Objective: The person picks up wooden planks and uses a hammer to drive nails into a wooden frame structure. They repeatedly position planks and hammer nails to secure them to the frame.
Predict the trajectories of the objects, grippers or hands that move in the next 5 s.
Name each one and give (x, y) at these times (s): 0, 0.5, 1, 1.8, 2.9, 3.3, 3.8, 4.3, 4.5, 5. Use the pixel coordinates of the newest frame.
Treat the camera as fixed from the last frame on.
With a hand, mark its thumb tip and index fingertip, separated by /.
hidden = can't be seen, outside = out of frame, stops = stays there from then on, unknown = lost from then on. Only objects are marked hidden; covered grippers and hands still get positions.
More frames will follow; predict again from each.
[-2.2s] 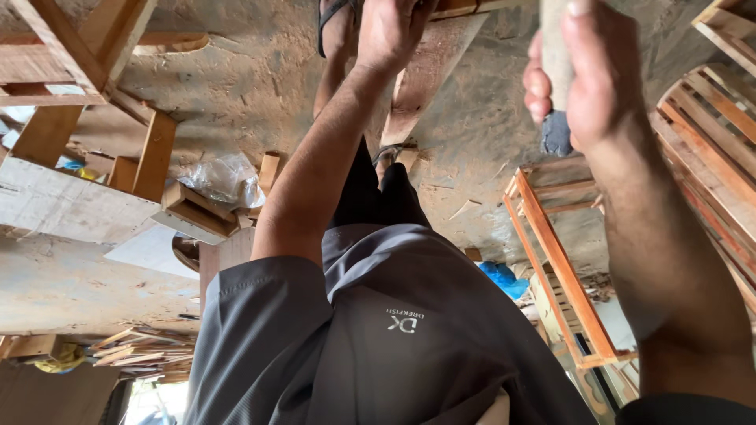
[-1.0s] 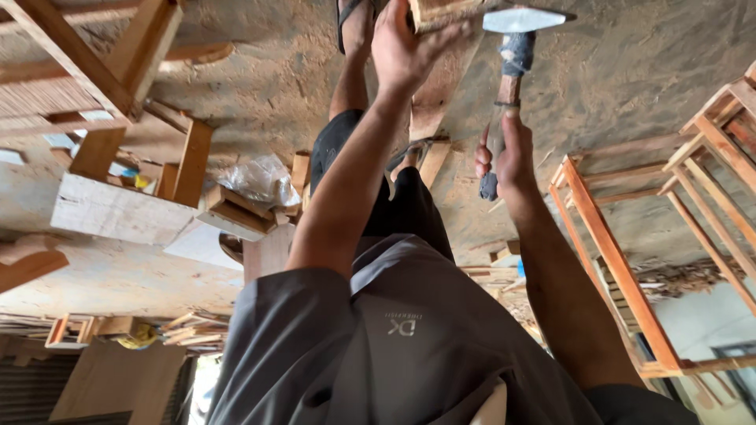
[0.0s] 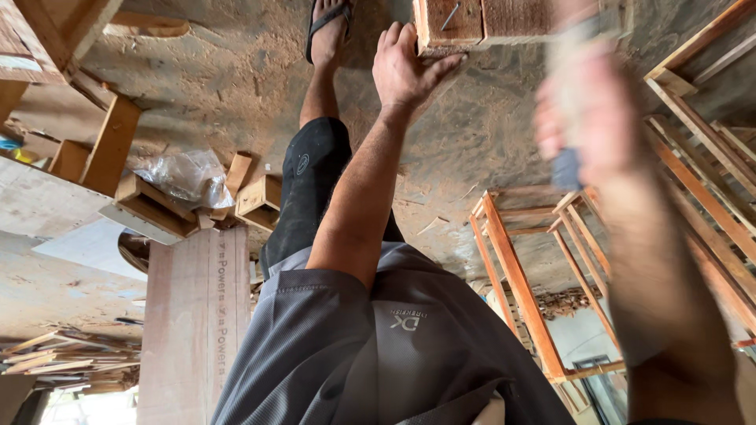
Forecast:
hammer with taped wooden handle: (576, 47) (612, 49) (545, 74) (569, 71) (684, 113) (544, 73) (516, 118) (485, 149) stops
left hand: (464, 57)/(419, 42) (460, 55)/(420, 41) (463, 58)/outside (466, 54)/outside (468, 55)/outside (467, 52)/outside (379, 38)/(375, 30) outside outside outside
right hand: (593, 56)/(552, 106) (634, 48)/(579, 92) (557, 92)/(524, 124) (574, 91)/(538, 124) (703, 78)/(602, 110) (548, 89)/(518, 126) (527, 130)/(502, 158) (490, 162)/(470, 186) (489, 166)/(470, 188) (492, 168)/(469, 193)

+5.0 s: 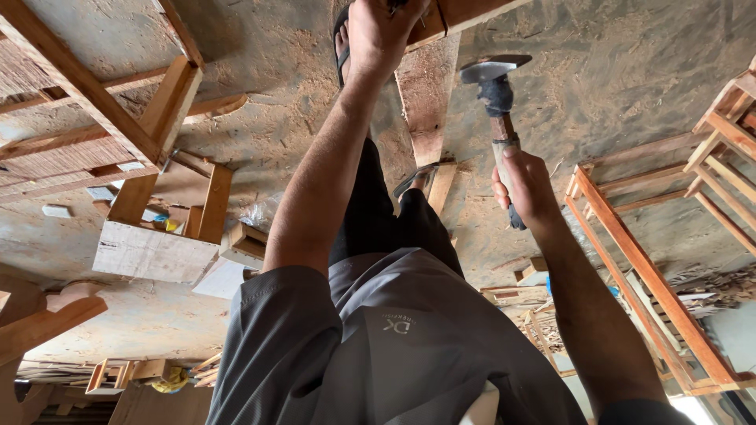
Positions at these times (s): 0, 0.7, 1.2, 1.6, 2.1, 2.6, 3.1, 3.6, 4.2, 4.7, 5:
hammer with taped wooden handle: (504, 135) (511, 33) (498, 41) (525, 43) outside outside (487, 67) (525, 43) (517, 125) (502, 145) (501, 146)
bunch of nails: (395, 5) (412, 20) (420, 20) hidden hidden hidden hidden hidden hidden hidden hidden
left hand: outside/(415, 1) (439, 10)/(430, 11) (442, 14)/(433, 9) outside/(386, 10) outside/(404, 2) outside/(406, 6) outside/(400, 15) outside outside outside (398, 21)/(391, 8)
right hand: (511, 149)/(499, 179) (523, 28)/(521, 91) (516, 31)/(519, 89) (551, 36)/(539, 94) outside/(565, 50) outside/(592, 16) (515, 41)/(512, 92) (544, 43)/(531, 95) (527, 139)/(511, 170) (510, 155)/(496, 185) (508, 157)/(494, 187)

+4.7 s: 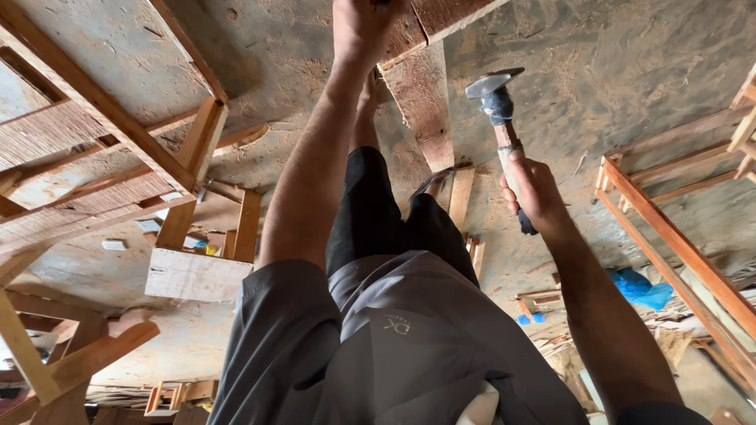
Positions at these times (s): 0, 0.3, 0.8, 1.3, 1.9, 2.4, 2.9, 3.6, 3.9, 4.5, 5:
hammer with taped wooden handle: (507, 144) (506, 145) (506, 143) (512, 131) (562, 31) (565, 28) (533, 44) (608, 17) outside (502, 20) (491, 61)
bunch of nails: hidden hidden (401, 10) (408, 14) (421, 23) hidden hidden hidden hidden hidden hidden
left hand: outside (392, 41)/(384, 30) (426, 10)/(417, 7) (434, 10)/(421, 7) (441, 16)/(433, 10) outside/(381, 3) (376, 6)/(387, 35) (374, 9)/(377, 25) (375, 4)/(379, 28) (376, 1)/(383, 32) outside/(371, 20)
right hand: (516, 153)/(505, 184) (513, 156)/(504, 186) (512, 155)/(503, 187) (519, 141)/(505, 172) outside/(542, 46) (586, 7)/(558, 66) (543, 22)/(528, 87) outside/(583, 34) outside/(614, 6) (520, 40)/(526, 89) (497, 64)/(515, 115)

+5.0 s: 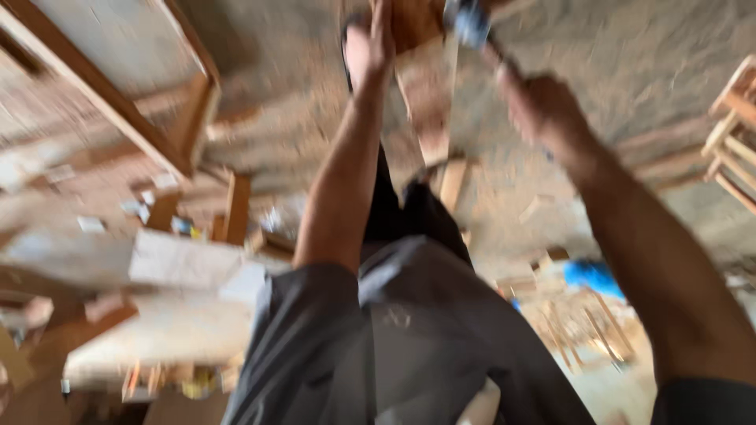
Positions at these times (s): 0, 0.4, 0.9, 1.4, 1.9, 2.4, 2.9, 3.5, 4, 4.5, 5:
hammer with taped wooden handle: (499, 65) (518, 167) (427, 199) (346, 221) (292, 183) (295, 171) (314, 166) (381, 163) (379, 137) (339, 106) (333, 112)
bunch of nails: hidden hidden hidden outside (408, 29) (386, 3) (407, 2) (410, 50) hidden hidden hidden
left hand: outside/(378, 10) (322, 33)/(326, 38) (343, 73)/(339, 66) (420, 15)/(420, 3) (398, 41)/(409, 35) outside/(404, 1) (404, 26)/(399, 27) (406, 54)/(408, 53) (411, 68)/(413, 71) outside outside
right hand: (505, 70)/(516, 118) (521, 173)/(514, 205) (429, 212)/(411, 232) (346, 230)/(317, 236) (290, 196)/(250, 196) (296, 187)/(250, 187) (315, 182)/(268, 179) (381, 185)/(339, 171) (374, 157)/(339, 158) (329, 125)/(294, 130) (297, 115)/(285, 115)

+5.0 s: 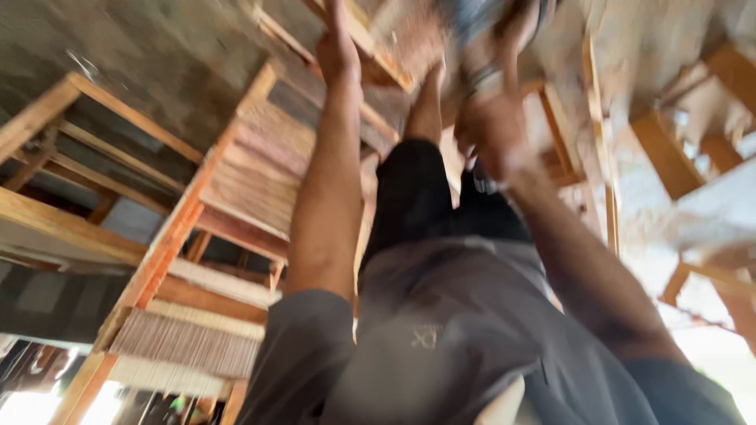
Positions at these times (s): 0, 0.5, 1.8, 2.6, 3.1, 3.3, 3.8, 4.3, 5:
hammer with taped wooden handle: (480, 68) (519, 131) (519, 140) (448, 109) (484, 104) (517, 164) (444, 111) (495, 99) (459, 108)
bunch of nails: hidden hidden (384, 32) (389, 49) hidden hidden hidden hidden hidden
left hand: (333, 8)/(356, 30) (333, 13)/(354, 45) (402, 28)/(396, 27) (402, 52)/(392, 51) (412, 59)/(403, 50) (350, 25)/(331, 17) (330, 13)/(340, 24) (342, 14)/(340, 24) (342, 7)/(349, 32)
right hand: (469, 121)/(470, 131) (454, 122)/(464, 129) (522, 152)/(505, 180) (453, 127)/(443, 160) (492, 132)/(474, 145) (469, 138)/(461, 166) (460, 138)/(458, 153) (468, 132)/(465, 155) (468, 130)/(464, 148)

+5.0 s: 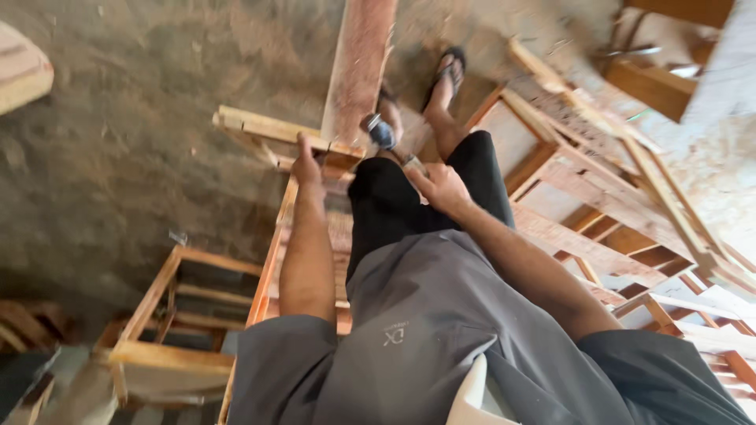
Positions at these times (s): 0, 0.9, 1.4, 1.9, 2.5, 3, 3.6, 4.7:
hammer with taped wooden handle: (402, 157) (693, 85) outside outside outside outside outside hidden
left hand: (301, 134)/(317, 144) (418, 57)/(423, 70) outside outside outside unknown
right hand: (414, 169)/(424, 182) (687, 79)/(682, 131) outside outside outside outside outside outside

